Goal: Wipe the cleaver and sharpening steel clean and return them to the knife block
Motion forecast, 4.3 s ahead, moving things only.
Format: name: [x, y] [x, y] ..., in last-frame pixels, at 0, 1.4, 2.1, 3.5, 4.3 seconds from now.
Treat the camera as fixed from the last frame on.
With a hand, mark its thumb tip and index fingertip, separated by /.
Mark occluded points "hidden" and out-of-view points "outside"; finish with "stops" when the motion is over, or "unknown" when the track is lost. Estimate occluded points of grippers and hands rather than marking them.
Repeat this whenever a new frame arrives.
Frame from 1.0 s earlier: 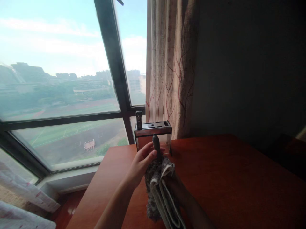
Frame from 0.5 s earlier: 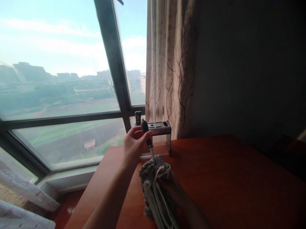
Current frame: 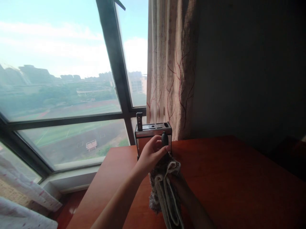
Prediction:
black-handled sharpening steel: [165, 146] [147, 93] [148, 96] [151, 106] [153, 125]
left hand: [171, 149]/[167, 144] [148, 79]/[143, 73] [150, 82]/[144, 77] [152, 94]/[149, 84] [154, 118]/[155, 114]
right hand: [166, 173]/[162, 167] [163, 168]/[157, 170] stops

